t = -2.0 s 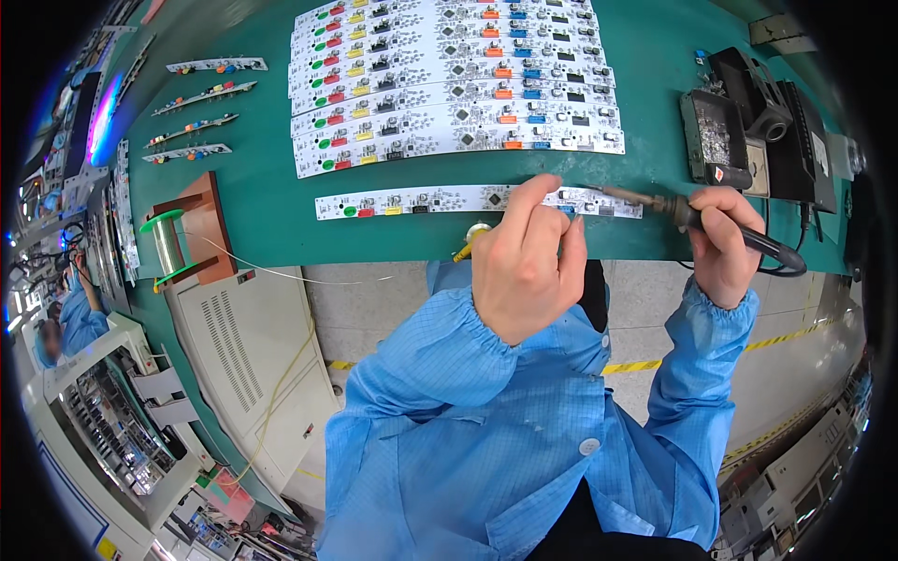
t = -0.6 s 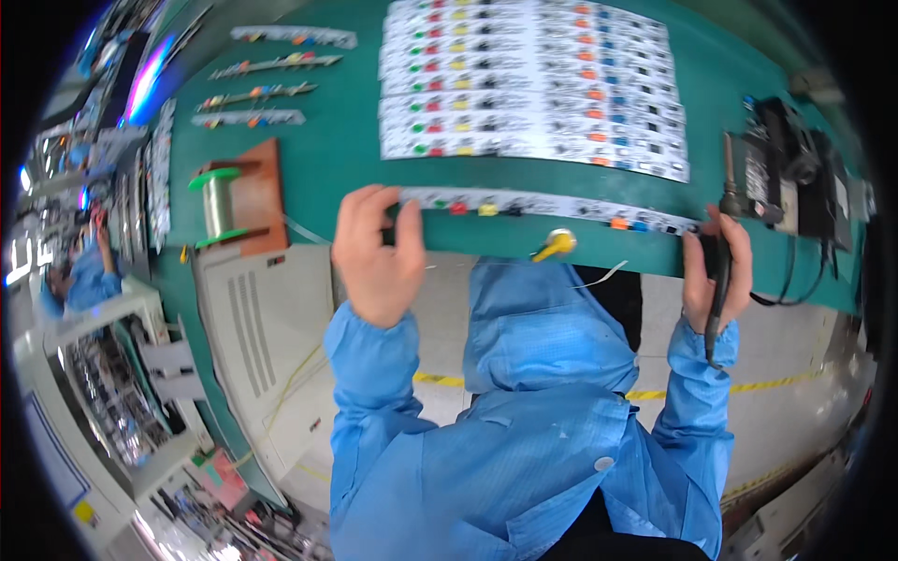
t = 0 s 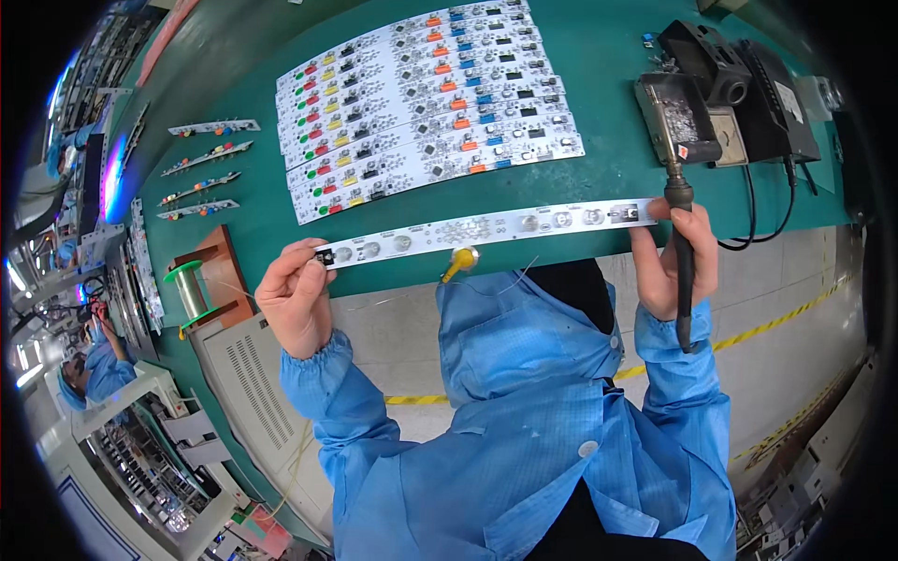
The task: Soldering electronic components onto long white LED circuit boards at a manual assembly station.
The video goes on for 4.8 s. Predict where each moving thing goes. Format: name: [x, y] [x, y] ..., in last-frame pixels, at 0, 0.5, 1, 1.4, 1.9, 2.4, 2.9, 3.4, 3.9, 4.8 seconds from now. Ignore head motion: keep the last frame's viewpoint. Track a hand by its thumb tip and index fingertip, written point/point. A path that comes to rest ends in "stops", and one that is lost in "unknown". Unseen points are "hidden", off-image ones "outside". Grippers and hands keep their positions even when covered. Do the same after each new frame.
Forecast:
soldering iron: [679, 210] [682, 195] [688, 184] [694, 188] [673, 195] [616, 167] [661, 202] [677, 218] [664, 220] [667, 206]
solder wire: [386, 300] [386, 300] [386, 300] [386, 300] [386, 300] [386, 300] [368, 306] [365, 336] [357, 337] [357, 332]
long white LED circuit board: [484, 229] [473, 238] [478, 231] [419, 55] outside stops
long white LED circuit board: [442, 168] [442, 168] [442, 168] [442, 168] [442, 168] [439, 176] [462, 216] [468, 220] stops
left hand: [315, 267]/[306, 248] [335, 297]/[318, 266] [335, 292]/[319, 269] [224, 118]/[243, 115] outside [321, 224]/[313, 234] [505, 313]/[506, 295] [534, 285]/[532, 284] [543, 245]/[535, 248] [549, 241]/[541, 246]
right hand: [642, 230]/[677, 208] [653, 226]/[684, 196] [667, 211]/[691, 178] [670, 201]/[694, 169] [646, 194]/[667, 164] [593, 192]/[602, 147] [632, 225]/[652, 189] [692, 253]/[679, 202] [677, 225]/[662, 213] [679, 197]/[661, 192]

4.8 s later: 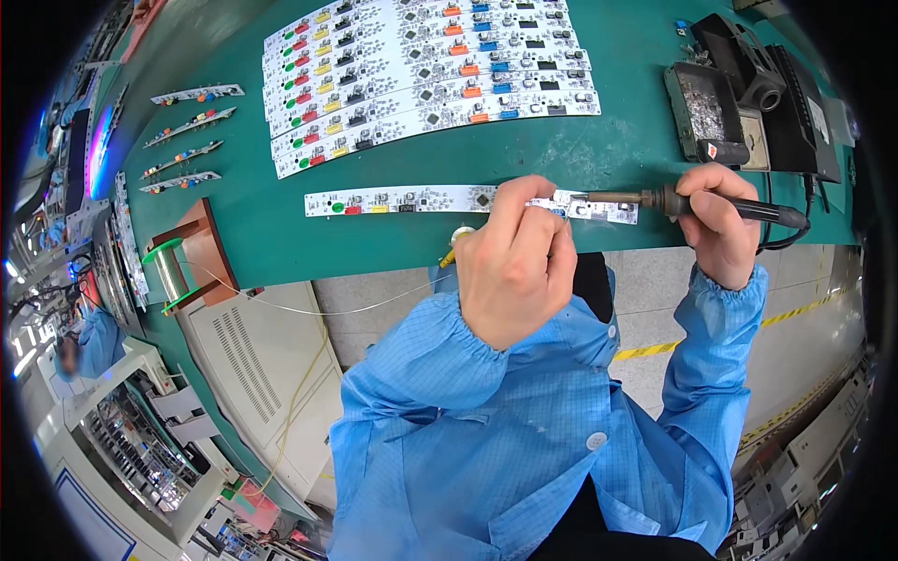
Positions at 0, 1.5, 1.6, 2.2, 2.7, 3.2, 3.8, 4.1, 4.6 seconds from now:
soldering iron: [688, 205] [693, 205] [707, 213] [712, 229] [726, 196] [732, 195] [705, 189] [630, 118] [685, 200]
solder wire: [344, 311] [381, 273] stops
long white LED circuit board: [470, 199] [458, 203] [468, 214] [498, 221] [496, 230] [465, 204] outside hidden hidden
long white LED circuit board: [432, 121] [432, 121] [432, 121] [432, 121] [432, 121] [432, 121] [432, 121] [427, 121] [490, 183]
left hand: [558, 229]/[550, 234] [326, 221]/[318, 203] [313, 234]/[312, 216] [306, 255]/[296, 228] [342, 285]/[329, 254] [271, 227]/[279, 209] outside [268, 168]/[260, 184] [339, 211]/[325, 221]
right hand: [702, 198]/[683, 189] [657, 218]/[692, 187] [667, 223]/[706, 201] [660, 249]/[718, 225] [689, 218]/[726, 191] [709, 216]/[737, 183] [690, 196]/[706, 157] [603, 148]/[623, 92] [649, 226]/[680, 193]

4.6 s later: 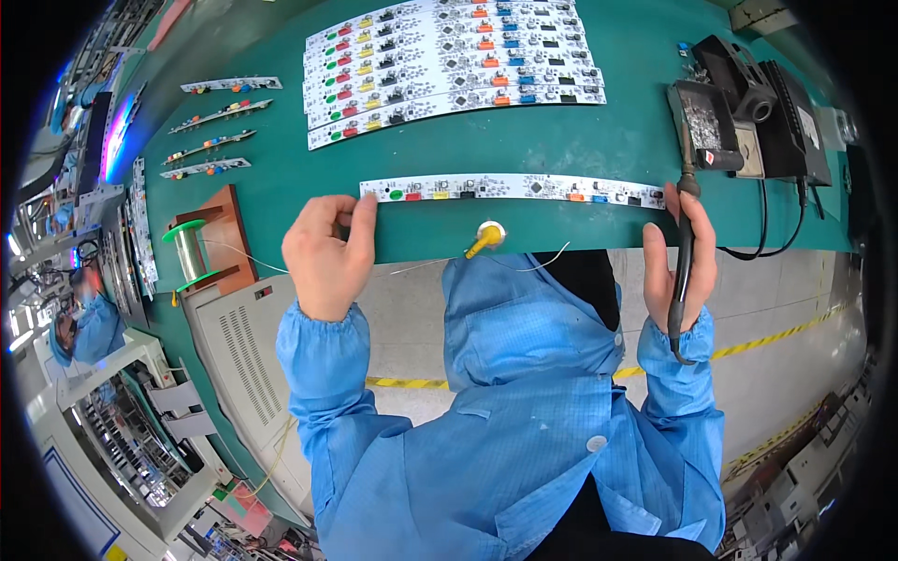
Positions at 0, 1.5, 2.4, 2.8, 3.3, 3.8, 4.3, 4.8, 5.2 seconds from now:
soldering iron: [688, 203] [709, 198] [707, 197] [708, 197] [720, 205] [716, 207] [734, 231] [726, 211] [716, 216]
solder wire: [414, 266] [374, 287] [375, 284] [375, 282] [393, 274] stops
long white LED circuit board: [514, 187] [519, 193] [519, 193] [519, 193] [519, 193] [522, 195] [540, 206] [528, 206] [513, 211]
left hand: [372, 204]/[358, 212] [599, 222]/[592, 218] [600, 223]/[594, 222] [601, 225]/[595, 223] [492, 247]/[481, 256] [359, 207]/[355, 198] [342, 224]/[336, 200] [363, 248]/[349, 207] [349, 248]/[335, 220]
right hand: [656, 228]/[683, 196] [724, 202]/[708, 184] [721, 201]/[704, 183] [721, 205]/[705, 186] [718, 226]/[725, 195] [680, 219]/[718, 194] [685, 236]/[738, 231] [690, 223]/[726, 205] [677, 231]/[721, 213]

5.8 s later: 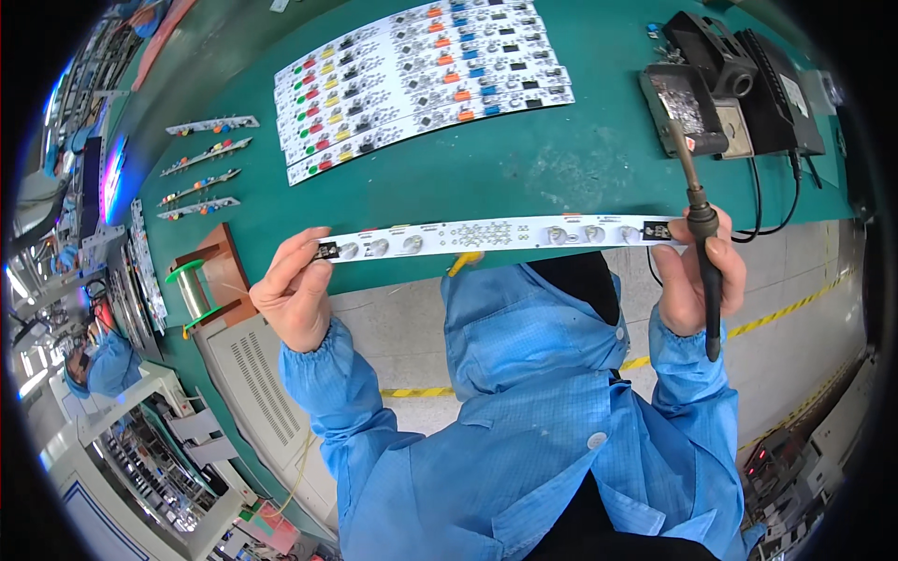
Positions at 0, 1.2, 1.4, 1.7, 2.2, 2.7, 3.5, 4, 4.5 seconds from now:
soldering iron: [703, 231] [714, 179] [698, 175] [677, 183] [644, 173] [680, 199] [685, 193] [682, 186] [679, 184]
solder wire: [386, 288] [386, 288] [386, 288] [386, 288] [386, 288] [386, 288] [384, 332] [359, 316] [361, 311]
long white LED circuit board: [491, 234] outside outside outside stops
long white LED circuit board: [427, 121] [427, 121] [427, 121] [427, 121] [459, 168] [484, 199] stops
left hand: [326, 269]/[310, 243] [231, 84]/[245, 81] outside [288, 28]/[288, 44] [331, 203]/[318, 217] [527, 285]/[537, 266] [558, 317]/[555, 311] [562, 213]/[559, 211] [564, 214]/[559, 216]
right hand: [657, 250]/[709, 237] [699, 210]/[718, 171] [682, 203]/[700, 167] [661, 184]/[665, 146] [615, 193]/[635, 148] [650, 227]/[674, 189] [704, 217]/[688, 177] [695, 192]/[682, 174] [690, 186]/[675, 170]

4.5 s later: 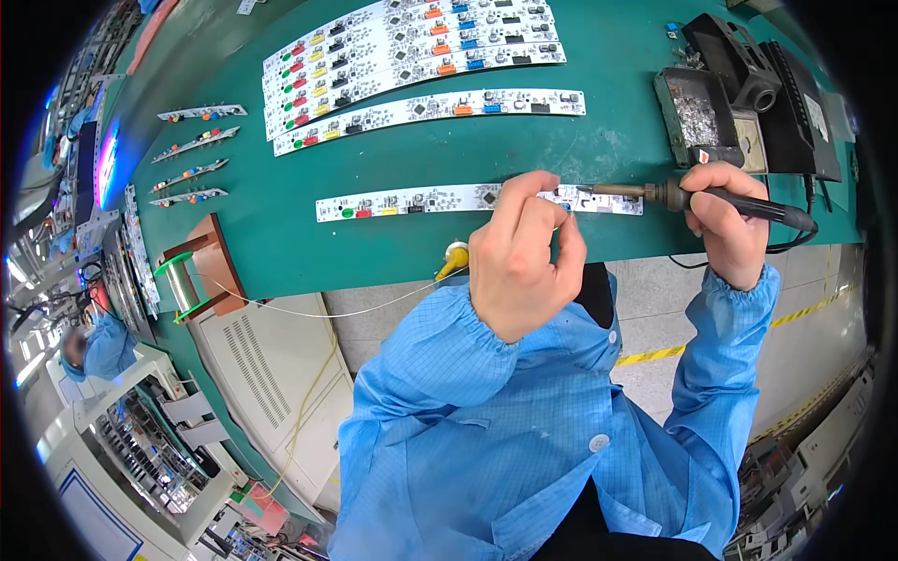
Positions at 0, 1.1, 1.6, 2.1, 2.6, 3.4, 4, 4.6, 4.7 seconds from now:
soldering iron: [688, 198] [728, 224] [739, 239] [738, 250] [738, 260] [737, 222] [776, 225] [763, 222] [764, 220]
solder wire: [344, 314] [343, 310] [292, 303] [247, 297] stops
left hand: [561, 220]/[557, 223] [563, 234]/[559, 219] [663, 45]/[662, 33] [662, 47]/[662, 45] [665, 53]/[666, 52] [575, 16]/[570, 17] outside outside outside
right hand: [699, 201]/[684, 183] [740, 242]/[736, 217] [729, 272]/[739, 233] [727, 288]/[740, 246] [725, 303]/[742, 258] [716, 255]/[741, 214] [749, 261]/[773, 231] [737, 251]/[765, 231] [739, 243]/[763, 219]

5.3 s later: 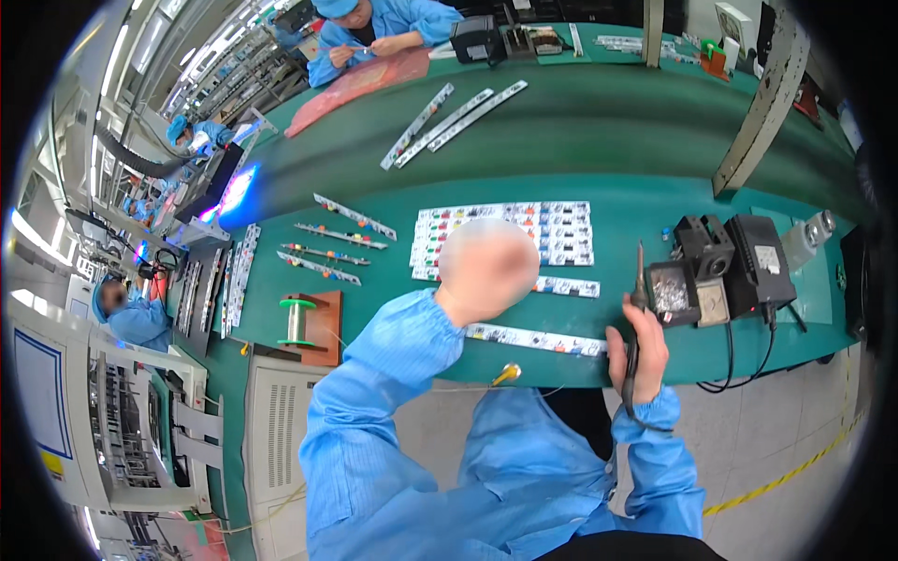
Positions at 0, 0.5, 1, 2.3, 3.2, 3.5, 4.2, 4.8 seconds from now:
soldering iron: [637, 311] [616, 329] [609, 340] [642, 362] [633, 350] [636, 342] [642, 333] [642, 328]
solder wire: [470, 384] [470, 384] [470, 384] [470, 384] [470, 384] [470, 384] [470, 384] [416, 376]
long white LED circuit board: [522, 338] [520, 345] [537, 355] [551, 356] [521, 356] [522, 345] [529, 339] [526, 335]
small clear LED component: hidden [531, 292] [525, 306] [558, 341] hidden hidden hidden hidden
left hand: [532, 266]/[526, 259] [516, 306]/[525, 293] [510, 314]/[512, 304] [543, 345]/[553, 346] [552, 363]/[561, 357] [555, 354]/[562, 349] [561, 351]/[563, 349] [535, 402]/[534, 382]
right hand: [622, 331]/[632, 307] [606, 359]/[613, 330] [603, 367]/[603, 341] [607, 385]/[625, 355] [615, 365]/[620, 352] [618, 357]/[625, 337] [627, 344]/[633, 311] [621, 334]/[633, 310]

